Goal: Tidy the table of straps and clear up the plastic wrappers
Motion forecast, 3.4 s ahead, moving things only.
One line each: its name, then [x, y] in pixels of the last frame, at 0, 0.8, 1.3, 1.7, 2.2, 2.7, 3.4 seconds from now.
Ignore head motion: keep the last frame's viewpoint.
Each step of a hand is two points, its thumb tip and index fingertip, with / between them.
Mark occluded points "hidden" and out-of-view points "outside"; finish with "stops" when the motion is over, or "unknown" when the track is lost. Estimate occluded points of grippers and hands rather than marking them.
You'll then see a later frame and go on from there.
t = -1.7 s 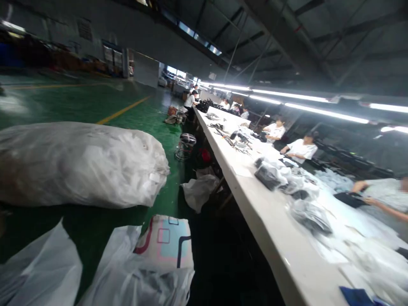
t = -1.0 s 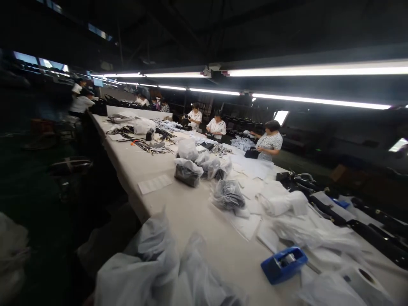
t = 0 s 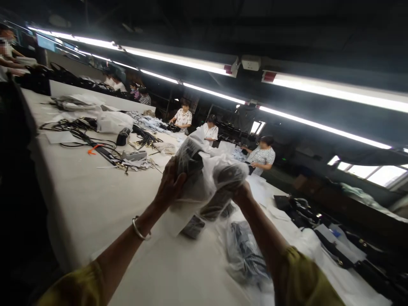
black handbag in translucent wrapper: [190, 166] [169, 179] [172, 181] stops
black handbag in translucent wrapper: [246, 252] [246, 252] [246, 252] [246, 248] [245, 246] [210, 226] [208, 224]
left hand: [183, 174]/[175, 159] [169, 182]/[165, 172] unknown

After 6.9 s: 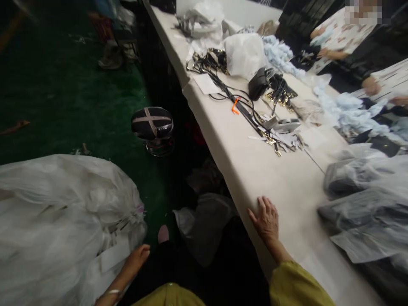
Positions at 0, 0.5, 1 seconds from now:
white plastic wrapper bag: [204, 225] [204, 225] [203, 244]

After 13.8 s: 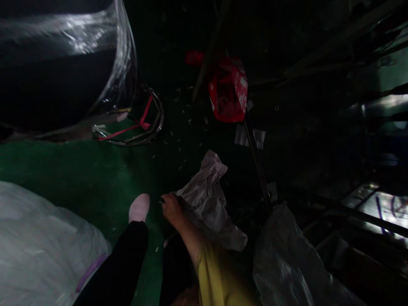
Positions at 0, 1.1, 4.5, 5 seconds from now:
left hand: [154, 206]/[155, 205] [159, 187]/[164, 191] unknown
right hand: [163, 206]/[160, 199] [225, 116]/[235, 103] unknown

